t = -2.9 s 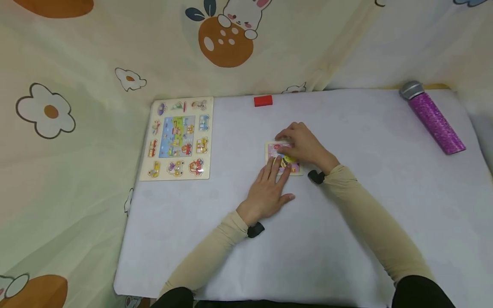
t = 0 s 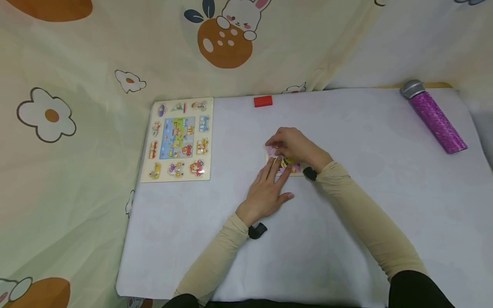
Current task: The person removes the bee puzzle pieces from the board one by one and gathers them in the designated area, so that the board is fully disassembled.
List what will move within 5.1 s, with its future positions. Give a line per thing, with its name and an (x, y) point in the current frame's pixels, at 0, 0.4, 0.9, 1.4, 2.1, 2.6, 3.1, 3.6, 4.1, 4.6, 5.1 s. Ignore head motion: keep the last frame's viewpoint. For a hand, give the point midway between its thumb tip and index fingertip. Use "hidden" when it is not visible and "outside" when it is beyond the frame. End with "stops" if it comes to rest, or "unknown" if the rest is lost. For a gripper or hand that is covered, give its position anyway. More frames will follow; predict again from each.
pink corner jigsaw piece: (272, 151) (272, 151) (271, 149) (313, 123) (334, 117) stops
right hand: (273, 149) (275, 149) (275, 148) (318, 120) (339, 113) (339, 115) (336, 113) (295, 141) (286, 150) stops

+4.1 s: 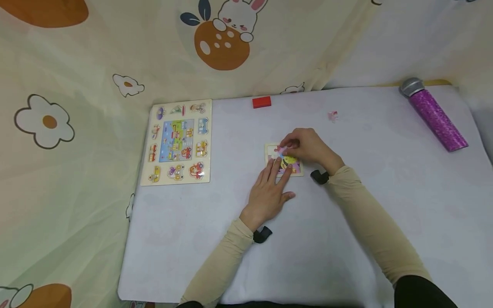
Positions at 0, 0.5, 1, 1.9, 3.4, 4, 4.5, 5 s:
pink and red edge jigsaw piece: (282, 150) (283, 150) (284, 148) (283, 149) (283, 151) (287, 139) (316, 122) (349, 110)
right hand: (285, 150) (284, 151) (284, 150) (285, 149) (287, 150) (291, 139) (322, 122) (354, 111)

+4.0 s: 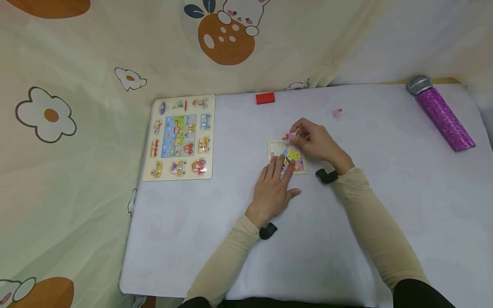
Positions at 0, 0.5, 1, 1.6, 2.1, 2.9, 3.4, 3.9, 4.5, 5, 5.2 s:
pink and red edge jigsaw piece: (290, 137) (321, 119) (355, 108) (364, 105) (361, 112) (364, 115) (364, 118) (362, 114) (359, 112) stops
right hand: (295, 136) (327, 119) (360, 109) (369, 102) (367, 109) (372, 115) (371, 116) (370, 115) (367, 114) stops

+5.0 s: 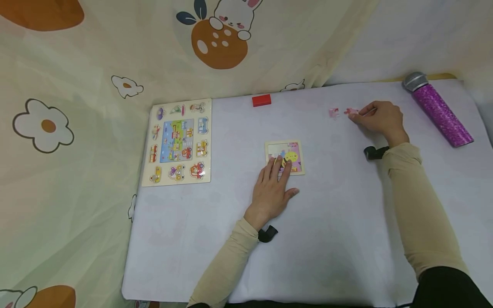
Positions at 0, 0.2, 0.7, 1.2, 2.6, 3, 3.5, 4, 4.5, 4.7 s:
right hand: (361, 114) (361, 114) (350, 121) (302, 143) (294, 150) stops

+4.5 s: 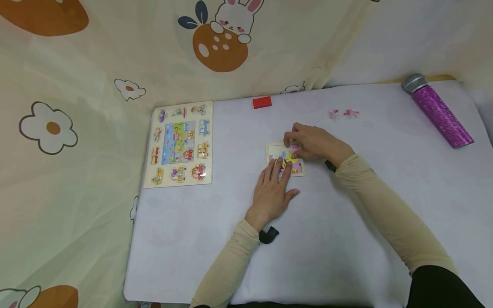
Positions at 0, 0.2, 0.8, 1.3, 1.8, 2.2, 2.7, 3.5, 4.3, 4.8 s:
pink and yellow corner jigsaw piece: (294, 149) (294, 149) (295, 149) (297, 148) (296, 149) (296, 146) (321, 127) (374, 111) stops
right hand: (294, 152) (294, 152) (294, 149) (298, 147) (297, 149) (298, 146) (326, 126) (379, 108) (377, 109) (349, 115)

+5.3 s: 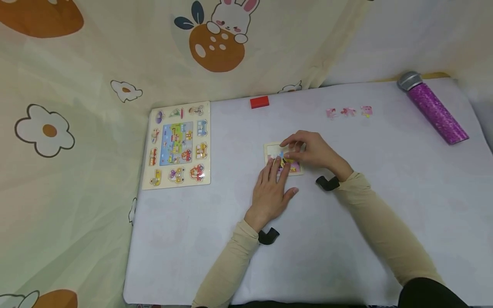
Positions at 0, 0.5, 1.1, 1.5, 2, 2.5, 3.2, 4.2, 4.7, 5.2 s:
jigsaw piece with bee tail: (270, 157) (270, 157) (273, 159) (274, 157) (274, 157) (275, 154) (303, 133) (339, 125) (336, 127) (335, 128)
right hand: (287, 152) (279, 156) (274, 159) (275, 160) (273, 159) (273, 156) (306, 131) (344, 123) (341, 126) (339, 124)

